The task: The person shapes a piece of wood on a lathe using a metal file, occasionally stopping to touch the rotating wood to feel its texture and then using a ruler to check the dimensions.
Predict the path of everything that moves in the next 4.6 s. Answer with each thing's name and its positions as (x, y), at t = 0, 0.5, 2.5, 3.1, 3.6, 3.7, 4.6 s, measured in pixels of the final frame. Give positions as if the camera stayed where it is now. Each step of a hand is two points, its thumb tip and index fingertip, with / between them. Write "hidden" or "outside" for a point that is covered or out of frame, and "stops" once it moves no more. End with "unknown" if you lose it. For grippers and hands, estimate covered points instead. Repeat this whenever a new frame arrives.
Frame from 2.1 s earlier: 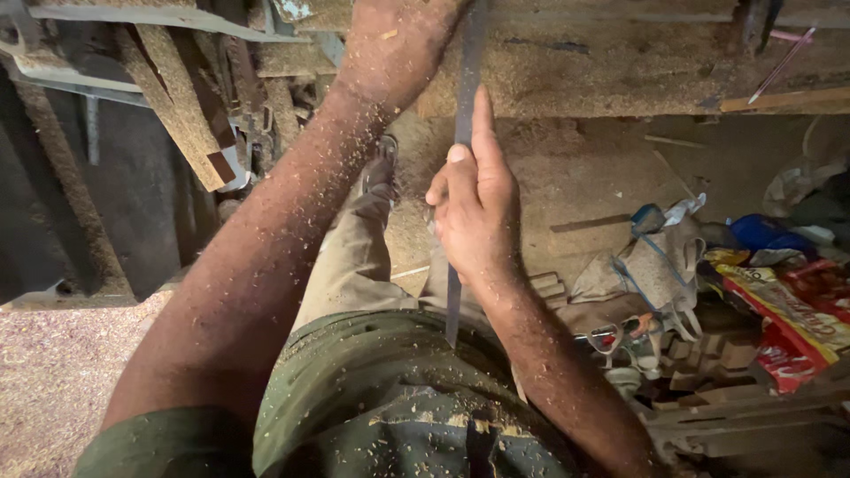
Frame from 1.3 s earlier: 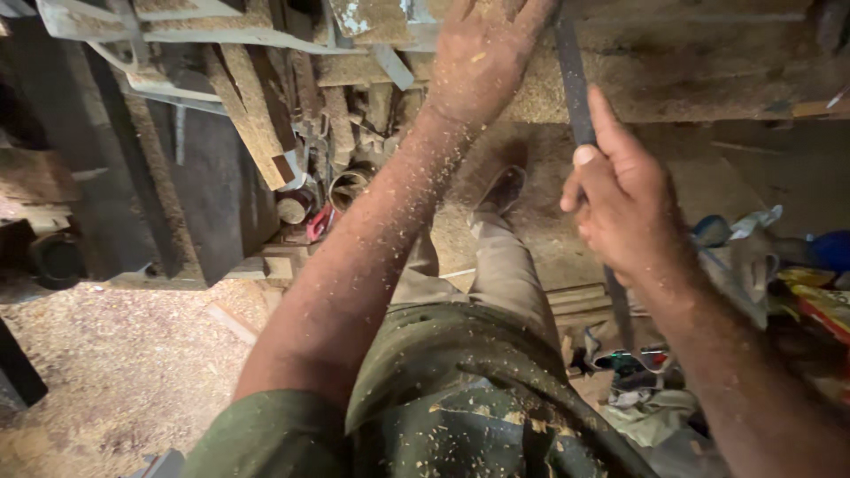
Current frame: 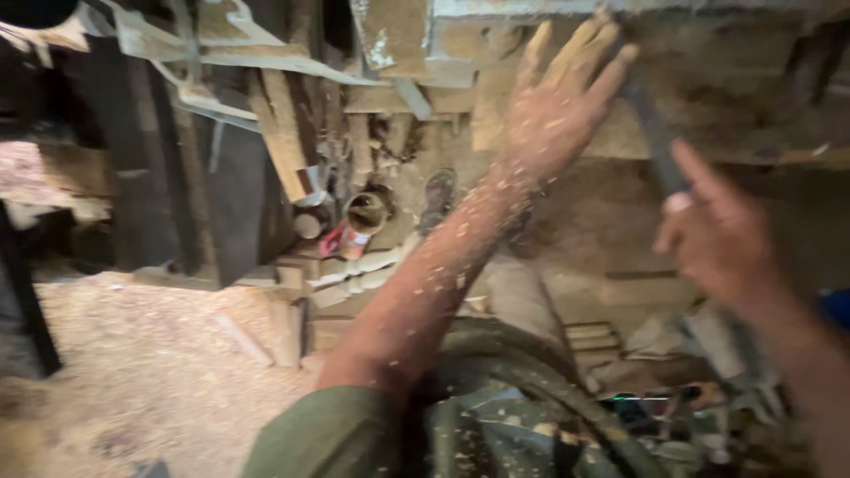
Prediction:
long flat metal file: (680, 193) (643, 187) (687, 198) (754, 174) (847, 213) (841, 213) (686, 170)
left hand: (588, 94)/(626, 43) (609, 83)/(639, 30) unknown
right hand: (678, 206)/(682, 153) (643, 199)/(654, 146) (685, 194)/(691, 135) (746, 180)/(734, 138) outside outside (674, 199)/(680, 161)

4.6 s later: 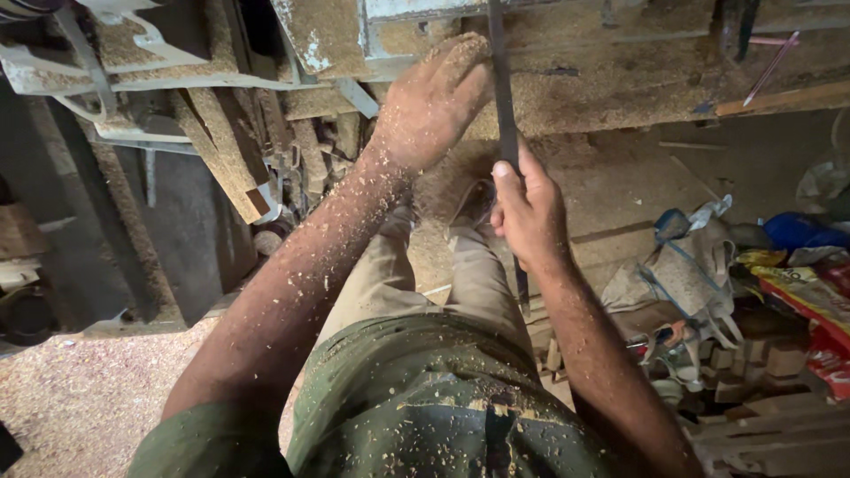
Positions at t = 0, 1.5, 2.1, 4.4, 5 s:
long flat metal file: (507, 139) (511, 155) (510, 155) (430, 171) (540, 152)
left hand: (482, 98)/(480, 69) (485, 91)/(498, 42) (476, 89)/(493, 41) (460, 92)/(479, 61) (513, 69)/(546, 33)
right hand: (502, 168)/(508, 132) (519, 144)/(500, 140) (516, 142)/(494, 142) (472, 128)/(457, 120) (544, 149)/(554, 103)

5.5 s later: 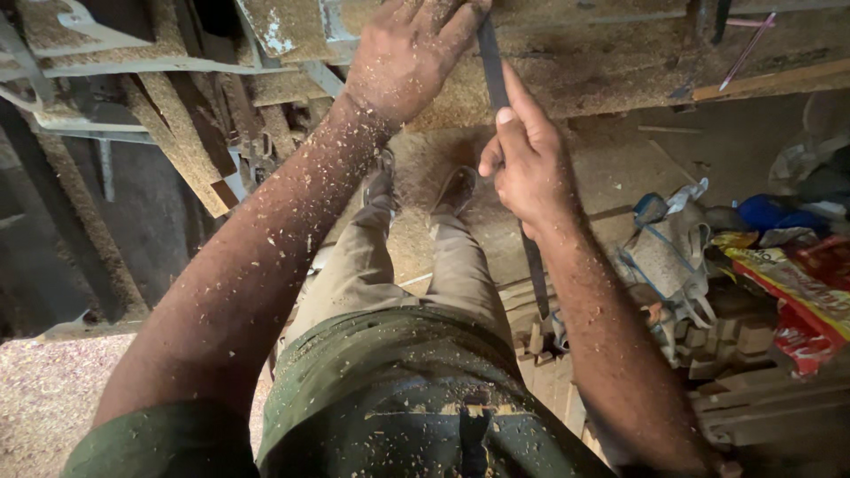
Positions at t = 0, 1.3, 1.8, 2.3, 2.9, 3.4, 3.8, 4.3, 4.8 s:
long flat metal file: (506, 133) (498, 124) (466, 134) (443, 140) (415, 156) (412, 158) (429, 163) (468, 161) (485, 155)
right hand: (503, 113)/(503, 65) (496, 110)/(496, 57) (467, 115)/(485, 62) (447, 124)/(474, 72) (427, 128)/(464, 83) (430, 129)/(465, 84) (443, 141)/(468, 94) (469, 137)/(483, 89) (481, 126)/(486, 80)

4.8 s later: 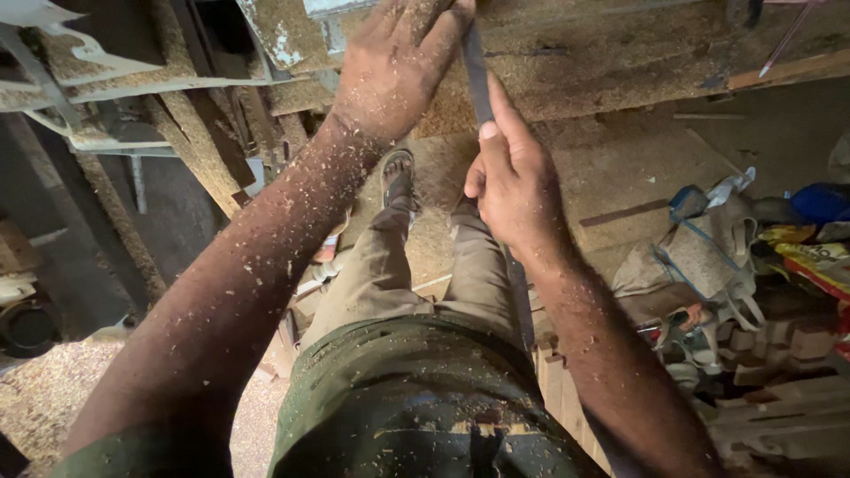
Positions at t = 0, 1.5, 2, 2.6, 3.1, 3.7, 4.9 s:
long flat metal file: (494, 157) (500, 152) (503, 154) (475, 163) (456, 165) (427, 169) (443, 164)
left hand: (438, 46)/(457, 6) (439, 52)/outside (439, 48)/(460, 1) (431, 49)/(452, 12) (425, 47)/(449, 12) (423, 59)/(457, 23) (426, 49)/(450, 19)
right hand: (488, 127)/(494, 77) (495, 129)/(496, 73) (499, 128)/(498, 73) (471, 138)/(479, 77) (456, 138)/(476, 81) (423, 142)/(457, 92) (443, 145)/(465, 92)

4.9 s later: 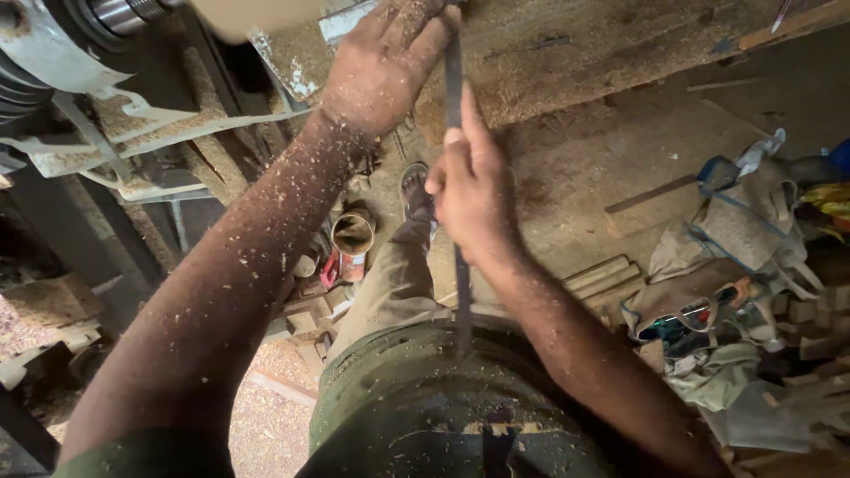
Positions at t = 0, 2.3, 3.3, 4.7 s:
long flat metal file: (456, 159) (447, 160) (670, 173) (533, 116)
right hand: (453, 140)/(469, 88) (462, 122)/(487, 74) (665, 172)/(655, 127) (525, 105)/(517, 59)

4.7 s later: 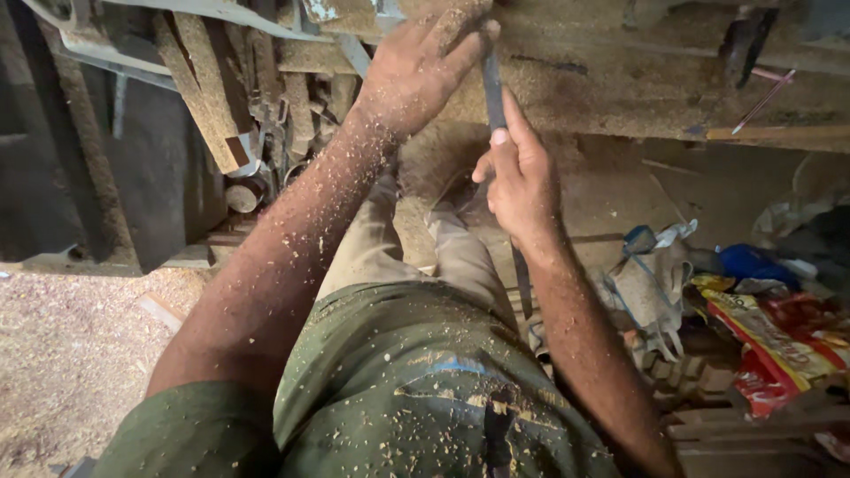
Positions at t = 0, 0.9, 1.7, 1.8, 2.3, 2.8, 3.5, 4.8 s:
long flat metal file: (501, 149) (475, 166) (483, 172) (488, 177) (468, 152) (468, 149) (454, 136) (455, 137)
left hand: (464, 62)/(489, 26) (451, 72)/(476, 43) (446, 74)/(467, 38) (446, 72)/(458, 32) (420, 80)/(452, 36) (434, 64)/(451, 14) (415, 44)/outside (417, 35)/outside
right hand: (497, 137)/(503, 94) (473, 152)/(485, 114) (482, 169)/(488, 127) (487, 179)/(493, 139) (467, 152)/(474, 112) (464, 146)/(472, 106) (453, 123)/(459, 81) (451, 116)/(458, 73)

